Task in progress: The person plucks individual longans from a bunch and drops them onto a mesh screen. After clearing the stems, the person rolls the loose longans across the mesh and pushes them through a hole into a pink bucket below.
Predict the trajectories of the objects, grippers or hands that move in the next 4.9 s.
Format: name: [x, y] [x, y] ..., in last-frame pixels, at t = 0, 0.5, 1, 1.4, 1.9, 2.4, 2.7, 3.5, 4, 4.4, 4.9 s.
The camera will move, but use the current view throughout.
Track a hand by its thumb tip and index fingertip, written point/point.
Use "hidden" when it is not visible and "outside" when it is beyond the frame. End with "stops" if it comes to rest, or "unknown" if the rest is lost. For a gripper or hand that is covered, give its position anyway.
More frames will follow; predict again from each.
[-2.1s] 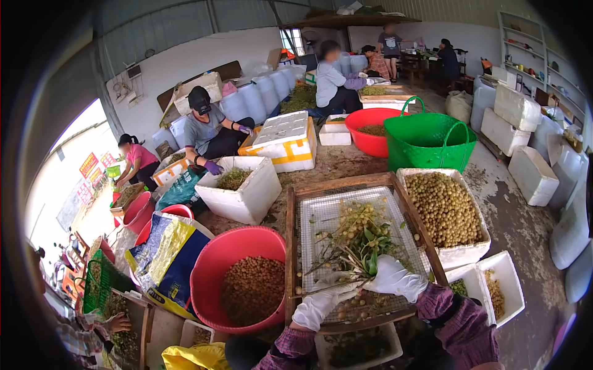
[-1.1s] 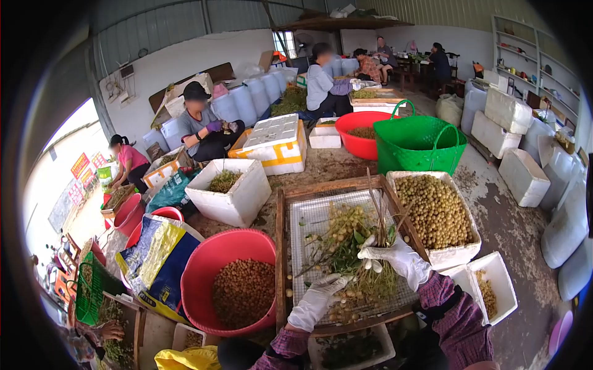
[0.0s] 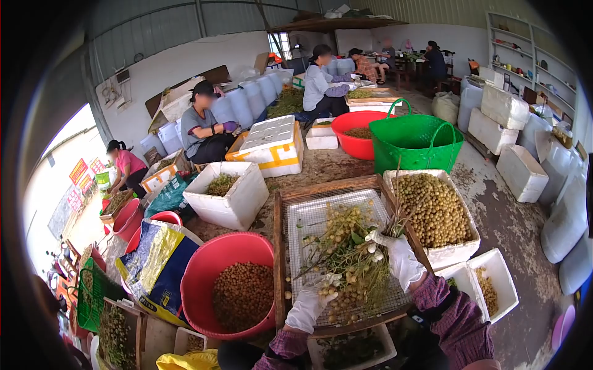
bunch of leafy longan stems: [378, 248] [385, 241] [380, 244] [382, 241] [367, 255] [392, 237] [388, 235] [393, 237] [376, 247] stops
left hand: [327, 284]/[332, 276] [325, 277]/[332, 271] [321, 277]/[320, 271] [320, 277]/[324, 268] [306, 273]/[306, 266] [323, 277]/[330, 268] [337, 286]/[339, 271] [322, 280]/[321, 261] [345, 283]/[344, 268] [340, 280]/[342, 273] [334, 281]/[339, 275]
right hand: [375, 233]/[371, 234] [385, 226]/[381, 227] [374, 236]/[374, 237] [379, 229]/[378, 231] [360, 266]/[359, 254] [388, 227]/[391, 230] [385, 229]/[386, 231] [394, 220]/[389, 220] [363, 242]/[358, 240] [366, 239]/[362, 239] [369, 232]/[363, 236]

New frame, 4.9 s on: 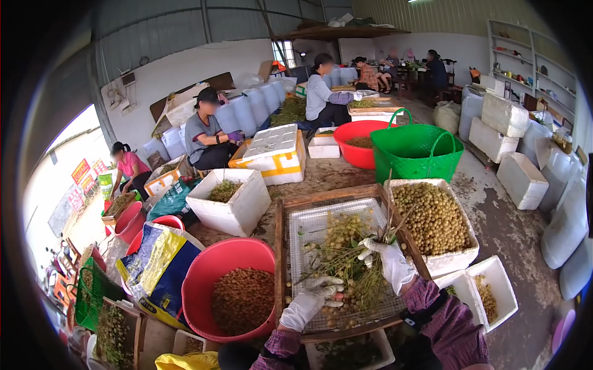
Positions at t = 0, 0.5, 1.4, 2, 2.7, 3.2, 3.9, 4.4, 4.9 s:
bunch of leafy longan stems: [375, 253] [374, 251] [364, 265] [371, 257] [374, 255] [374, 252] [383, 245] [370, 257] [376, 254]
left hand: [333, 286]/[339, 281] [325, 278]/[333, 275] [322, 287]/[327, 280] [333, 288]/[338, 279] [348, 282]/[347, 274] [349, 292]/[356, 305] [311, 272]/[320, 266] [342, 291]/[345, 286] [315, 273]/[321, 271]
right hand: [368, 239]/[362, 243] [367, 238]/[360, 246] [355, 252]/[349, 258] [367, 243]/[360, 248] [367, 241]/[362, 243] [370, 238]/[364, 240] [393, 221]/[381, 228] [363, 241]/[354, 251] [373, 239]/[366, 246]

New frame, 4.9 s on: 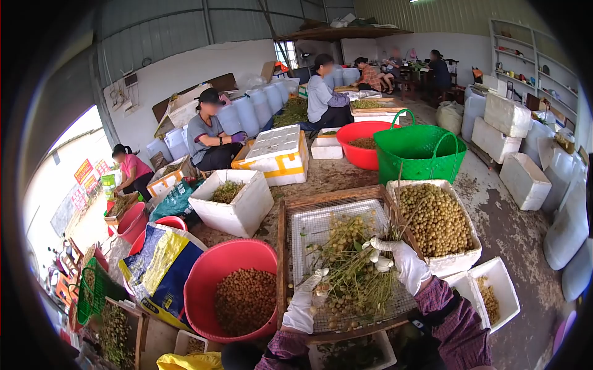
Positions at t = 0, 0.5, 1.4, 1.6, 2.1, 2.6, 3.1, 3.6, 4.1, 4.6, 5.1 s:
bunch of leafy longan stems: [378, 256] [386, 251] [354, 263] [359, 257] [389, 247] [397, 235] [373, 251] [344, 273] [348, 272] [377, 246] [384, 240]
left hand: [317, 275]/[323, 273] [321, 278]/[329, 277] [334, 288]/[336, 282] [325, 276]/[331, 273] [349, 289]/[361, 295] [327, 281]/[330, 278] [307, 274]/[319, 274] [322, 284]/[327, 277] [337, 300]/[340, 291] [263, 264]/[261, 262] [343, 286]/[328, 278]
right hand: [375, 241]/[368, 248] [389, 228]/[382, 236] [338, 285]/[345, 276] [344, 271]/[349, 266] [388, 226]/[386, 229] [399, 219]/[399, 221] [364, 257]/[370, 252] [339, 294]/[343, 287] [342, 296]/[343, 290] [365, 251]/[367, 245] [376, 243]/[375, 241]

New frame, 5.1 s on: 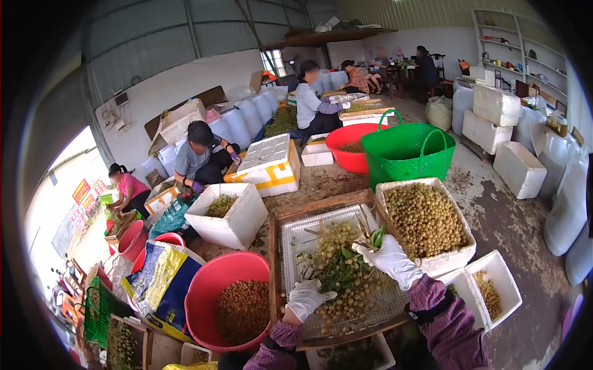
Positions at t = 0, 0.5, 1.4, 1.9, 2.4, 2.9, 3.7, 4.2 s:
bunch of leafy longan stems: [367, 246] [337, 273] [358, 255] [348, 266] [350, 263] [343, 268] [342, 269] [340, 272]
left hand: [332, 293]/[318, 286] [323, 290]/[325, 285] [295, 270]/[294, 268] [330, 280]/[331, 279] [332, 284]/[333, 276] [333, 285]/[339, 276] [328, 282]/[335, 278] [329, 286]/[335, 280]
right hand: [359, 250]/[358, 247] [330, 291]/[340, 280] [349, 243]/[346, 241] [335, 264]/[335, 255] [346, 255]/[338, 257] [338, 262]/[329, 264] [337, 267]/[328, 269] [336, 267]/[327, 272]

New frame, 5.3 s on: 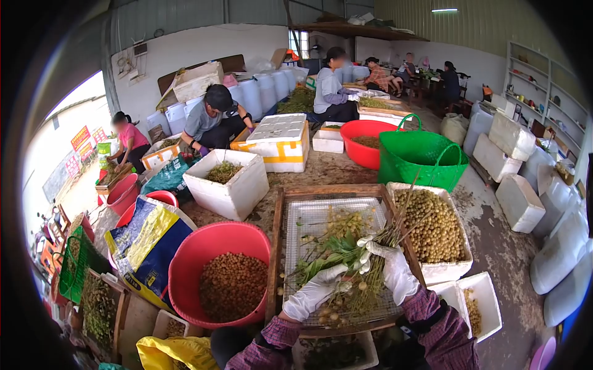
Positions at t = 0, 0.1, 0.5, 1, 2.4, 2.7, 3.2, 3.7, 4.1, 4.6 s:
bunch of leafy longan stems: [371, 253] [372, 254] [373, 252] [379, 246] [387, 239] [391, 238] [401, 237] [374, 251] [376, 250] [391, 242]
left hand: [346, 283]/[351, 266] [348, 284]/[352, 266] [351, 287]/[357, 277] [350, 279]/[354, 268] [341, 276]/[345, 280] [341, 286]/[345, 287] [344, 278]/[345, 263] [333, 272]/[344, 262] [336, 274]/[343, 271] [337, 274]/[341, 278]
right hand: [369, 244]/[361, 244] [369, 244]/[361, 244] [370, 243]/[364, 243] [379, 234]/[376, 232] [392, 224]/[386, 225] [397, 221]/[391, 221] [418, 214]/[408, 216] [385, 230]/[374, 235] [387, 230]/[375, 235] [408, 216]/[398, 222]

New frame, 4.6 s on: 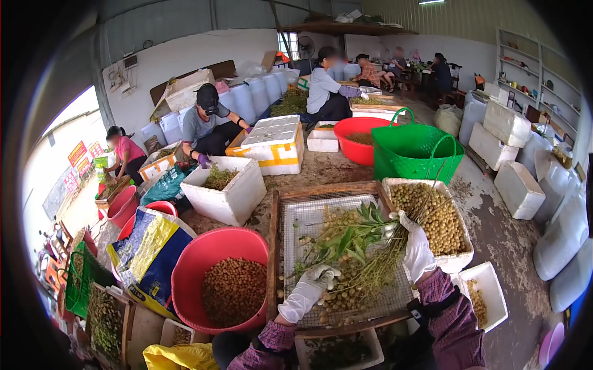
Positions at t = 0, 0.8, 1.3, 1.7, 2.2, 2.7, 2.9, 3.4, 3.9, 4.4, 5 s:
bunch of leafy longan stems: [386, 239] [370, 252] [374, 251] [366, 262] [381, 237] [402, 233] [378, 245] [355, 247] [349, 250] [363, 254] [370, 253]
single longan branch: [309, 261] [309, 261] [309, 261] [309, 261] [309, 261] [315, 260] [319, 258] [320, 250] hidden hidden hidden
left hand: [333, 274]/[338, 277] [335, 277]/[338, 274] [328, 286]/[332, 280] [336, 281]/[340, 266] [324, 274]/[326, 270] [305, 287]/[298, 281] [308, 281]/[304, 274] [304, 254]/[287, 225] [333, 265]/[335, 258] [332, 263]/[330, 257] [352, 279]/[355, 268]
right hand: [402, 211]/[392, 218] [392, 222]/[384, 227] [400, 222]/[391, 227] [380, 236]/[370, 238] [416, 201]/[405, 207] [398, 221]/[399, 218] [363, 253]/[370, 249] [338, 261]/[352, 257] [332, 274]/[346, 250] [346, 253]/[351, 241] [359, 253]/[363, 232]

